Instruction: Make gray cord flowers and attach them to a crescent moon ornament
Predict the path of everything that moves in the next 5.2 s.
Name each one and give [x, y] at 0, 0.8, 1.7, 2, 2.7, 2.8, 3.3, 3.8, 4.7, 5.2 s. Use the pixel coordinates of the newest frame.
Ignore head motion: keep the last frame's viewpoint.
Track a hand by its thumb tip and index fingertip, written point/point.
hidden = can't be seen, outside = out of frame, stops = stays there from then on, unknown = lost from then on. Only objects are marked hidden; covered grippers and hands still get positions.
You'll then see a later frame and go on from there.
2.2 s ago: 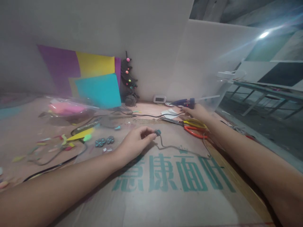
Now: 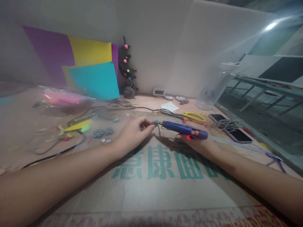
blue hot glue gun: [186, 131] [187, 130] [186, 129] [186, 129] [186, 128] [186, 129] [189, 120] [201, 98] [189, 99] [182, 100]
right hand: [176, 133]/[185, 136] [177, 133]/[184, 135] [177, 132]/[185, 135] [176, 132]/[184, 135] [178, 132]/[185, 134] [177, 132]/[184, 134] [181, 124]/[181, 130] [194, 104]/[193, 107] unknown

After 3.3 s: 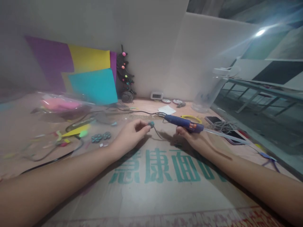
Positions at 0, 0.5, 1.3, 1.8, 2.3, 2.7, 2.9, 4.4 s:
gray cord flower with loose tail: [151, 124] [152, 125] [152, 126] [151, 125] [154, 125] [155, 125] [154, 126] [156, 130]
blue hot glue gun: [185, 124] [196, 101] [184, 103] [178, 104] stops
left hand: [150, 126]/[148, 130] [152, 128]/[149, 131] [151, 128]/[149, 131] [151, 127]/[148, 130] [152, 129]/[150, 132] [154, 128]/[151, 130] [153, 128]/[151, 131] [153, 131]/[152, 136]
right hand: [177, 127]/[178, 133] [189, 107]/[189, 110] unknown

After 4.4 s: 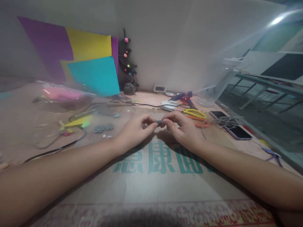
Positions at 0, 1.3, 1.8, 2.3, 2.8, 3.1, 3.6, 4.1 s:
right hand: [164, 120]/[163, 123] [159, 118]/[163, 123] [158, 119]/[162, 125] [159, 119]/[160, 120] [158, 121]/[157, 120] [160, 118]/[159, 123] [159, 121]/[160, 119] [158, 120]/[161, 125]

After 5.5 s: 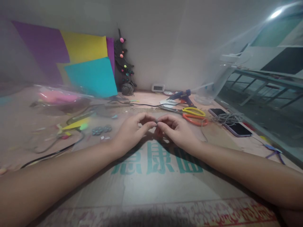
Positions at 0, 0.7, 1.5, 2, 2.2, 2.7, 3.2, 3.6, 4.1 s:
right hand: [157, 124]/[157, 125] [158, 120]/[162, 124] [161, 118]/[162, 117] [157, 122]/[160, 124] [158, 122]/[161, 123] [158, 123]/[160, 126] [158, 122]/[161, 125] [157, 123]/[159, 123] [162, 116]/[159, 119]

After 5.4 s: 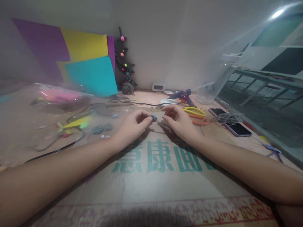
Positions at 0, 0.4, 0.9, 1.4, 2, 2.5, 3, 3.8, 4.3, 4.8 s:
right hand: [164, 117]/[162, 111] [168, 119]/[167, 116] [166, 116]/[165, 113] [164, 116]/[164, 112] [165, 118]/[164, 113] [164, 116]/[162, 114] [164, 116]/[162, 112] [163, 118]/[163, 110] [165, 118]/[168, 114] [160, 117]/[160, 122]

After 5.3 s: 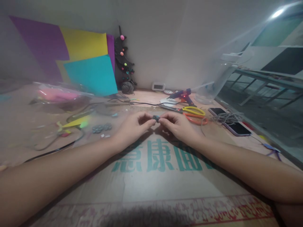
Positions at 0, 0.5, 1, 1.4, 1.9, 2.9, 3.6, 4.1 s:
blue hot glue gun: [182, 94] [182, 94] [182, 94] [182, 94] [182, 94] [182, 94] [185, 94] [193, 93]
right hand: [159, 118]/[160, 122] [170, 109]/[167, 116] [164, 118]/[167, 119] [169, 113]/[171, 113] [160, 124]/[159, 125] [188, 102]/[189, 101] [187, 100]/[188, 94] [185, 103]/[182, 104]

